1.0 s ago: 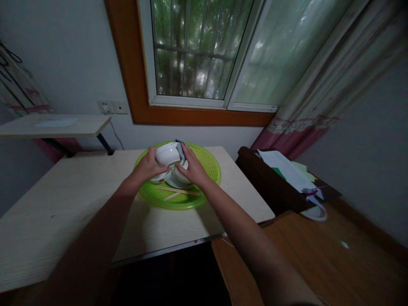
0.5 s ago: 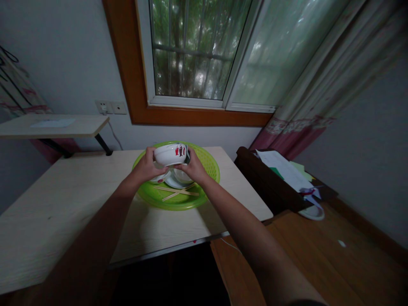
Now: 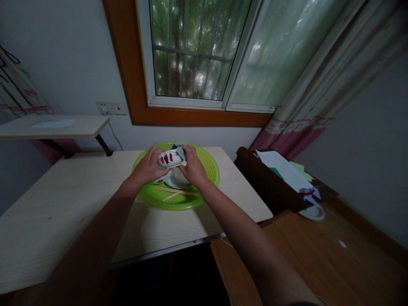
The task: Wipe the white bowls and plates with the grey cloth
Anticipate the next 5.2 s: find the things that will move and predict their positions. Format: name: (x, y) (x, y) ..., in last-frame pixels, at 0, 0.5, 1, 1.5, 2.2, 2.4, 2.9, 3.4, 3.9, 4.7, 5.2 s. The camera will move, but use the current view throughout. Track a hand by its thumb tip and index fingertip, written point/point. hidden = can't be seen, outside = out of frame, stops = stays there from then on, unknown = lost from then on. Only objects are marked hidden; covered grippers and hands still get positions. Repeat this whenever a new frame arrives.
white bowl with red pattern: (170, 158) (164, 157) (166, 153) (160, 156) (162, 155) (159, 157) (167, 154) (157, 158) (165, 152) (167, 154) (164, 157)
grey cloth: (181, 153) (171, 150) (179, 150) (168, 148) (172, 151) (167, 149) (179, 150) (166, 149) (178, 148) (179, 149) (171, 150)
left hand: (168, 168)/(165, 154) (166, 166)/(159, 155) (166, 164)/(156, 154) (164, 165)/(156, 155) (166, 165)/(157, 154) (165, 167)/(156, 157) (167, 166)/(158, 155) (164, 166)/(156, 155) (166, 164)/(157, 153) (166, 165)/(159, 155) (166, 166)/(159, 155)
right hand: (179, 163)/(180, 147) (172, 170)/(168, 150) (174, 162)/(178, 144) (168, 172)/(163, 153) (171, 168)/(171, 148) (167, 174)/(161, 156) (177, 159)/(179, 143) (168, 170)/(160, 156) (178, 157)/(178, 143) (177, 159)/(179, 142) (173, 163)/(171, 146)

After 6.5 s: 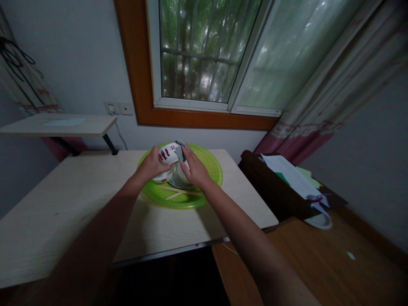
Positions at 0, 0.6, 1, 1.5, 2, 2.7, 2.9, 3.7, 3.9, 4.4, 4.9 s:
grey cloth: (180, 150) (186, 150) (190, 152) (188, 150) (173, 151) (181, 151) (172, 149) (185, 151) (179, 150) (179, 150) (183, 150)
right hand: (181, 163)/(180, 146) (184, 163)/(186, 144) (176, 166)/(186, 144) (181, 162)/(186, 146) (175, 169)/(173, 151) (179, 163)/(181, 146) (175, 171)/(169, 154) (181, 160)/(183, 145) (178, 164)/(177, 147) (179, 163)/(177, 146) (182, 160)/(183, 145)

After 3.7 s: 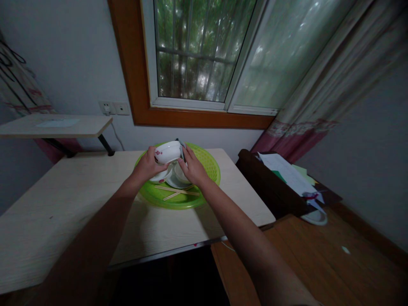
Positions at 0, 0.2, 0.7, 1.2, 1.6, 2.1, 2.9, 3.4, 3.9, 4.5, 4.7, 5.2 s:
white bowl with red pattern: (168, 153) (165, 155) (167, 156) (166, 152) (158, 155) (162, 146) (166, 158) (171, 155) (172, 156) (164, 159) (166, 157) (169, 153)
grey cloth: (182, 150) (176, 150) (176, 150) (180, 150) (165, 146) (177, 150) (173, 151) (187, 153) (186, 151) (170, 150) (174, 151) (185, 152)
left hand: (167, 164)/(159, 153) (168, 165)/(159, 153) (168, 166)/(161, 154) (167, 164)/(157, 152) (165, 164)/(154, 152) (164, 158)/(150, 149) (169, 167)/(162, 155) (168, 169)/(159, 153) (168, 168)/(165, 148) (168, 168)/(163, 154) (168, 167)/(162, 155) (168, 166)/(158, 151)
right hand: (178, 160)/(179, 145) (175, 164)/(174, 147) (176, 163)/(173, 146) (179, 160)/(179, 145) (172, 171)/(163, 157) (175, 165)/(177, 149) (174, 167)/(171, 148) (173, 167)/(182, 145) (176, 163)/(183, 145) (171, 171)/(166, 153) (175, 164)/(174, 146) (173, 168)/(179, 146)

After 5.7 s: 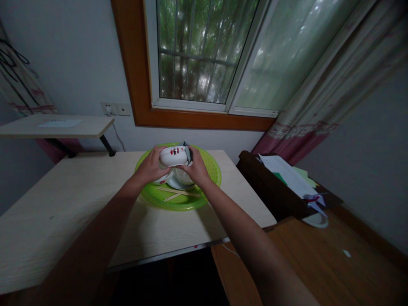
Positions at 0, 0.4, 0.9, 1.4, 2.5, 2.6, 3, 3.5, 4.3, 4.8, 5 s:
white bowl with red pattern: (173, 156) (170, 156) (165, 152) (168, 153) (167, 159) (165, 158) (166, 152) (159, 153) (158, 149) stops
grey cloth: (187, 153) (180, 151) (177, 150) (179, 150) (173, 152) (172, 152) (180, 150) (169, 145) (171, 143) (179, 152) (174, 151)
left hand: (170, 167)/(166, 149) (169, 167)/(163, 152) (168, 164)/(158, 150) (168, 165)/(161, 152) (169, 168)/(165, 155) (169, 168)/(164, 154) (168, 164)/(157, 150) (166, 162)/(154, 149) stops
right hand: (176, 165)/(186, 146) (177, 166)/(179, 146) (178, 165)/(176, 147) (182, 163)/(179, 147) (177, 167)/(172, 151) (176, 168)/(170, 152) (182, 161)/(181, 145) (176, 168)/(170, 152) (174, 170)/(169, 153) (178, 165)/(177, 151) (177, 170)/(172, 154)

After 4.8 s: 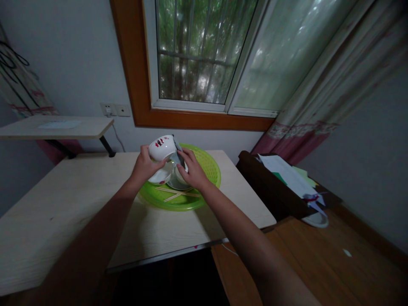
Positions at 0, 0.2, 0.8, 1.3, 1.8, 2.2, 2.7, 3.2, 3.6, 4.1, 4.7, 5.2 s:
white bowl with red pattern: (163, 148) (160, 149) (162, 148) (163, 147) (162, 148) (163, 148) (165, 156) (169, 154) (171, 154) (170, 157) (165, 156) (164, 158)
grey cloth: (178, 152) (173, 151) (176, 154) (178, 155) (173, 151) (178, 153) (180, 147) (184, 150) (188, 156) (183, 156) (176, 154) (174, 154)
left hand: (166, 161)/(152, 150) (165, 161)/(152, 150) (165, 161)/(152, 150) (165, 161)/(152, 149) (166, 164)/(154, 151) (166, 161)/(152, 149) (169, 166)/(159, 153) (169, 167)/(159, 153) (168, 168)/(158, 153) (168, 169)/(162, 151) (168, 168)/(160, 154) (167, 168)/(161, 156)
right hand: (178, 166)/(176, 151) (176, 170)/(172, 154) (179, 167)/(174, 155) (181, 164)/(175, 155) (176, 174)/(165, 163) (182, 165)/(175, 154) (179, 167)/(173, 151) (182, 160)/(183, 145) (176, 166)/(185, 147) (178, 164)/(182, 145) (176, 166)/(175, 147) (174, 170)/(171, 151)

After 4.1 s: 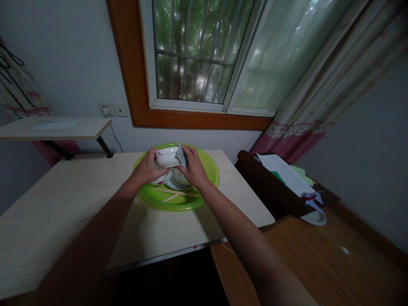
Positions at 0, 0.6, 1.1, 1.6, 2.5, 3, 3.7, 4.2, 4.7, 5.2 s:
grey cloth: (182, 156) (174, 154) (172, 154) (181, 153) (182, 153) (184, 154) (175, 152) (185, 154) (181, 156) (178, 154)
right hand: (176, 164)/(180, 145) (174, 166)/(173, 147) (172, 170)/(169, 151) (178, 161)/(180, 144) (178, 162)/(181, 143) (179, 160)/(182, 144) (172, 169)/(170, 148) (174, 164)/(182, 143) (176, 165)/(179, 146) (175, 167)/(177, 145)

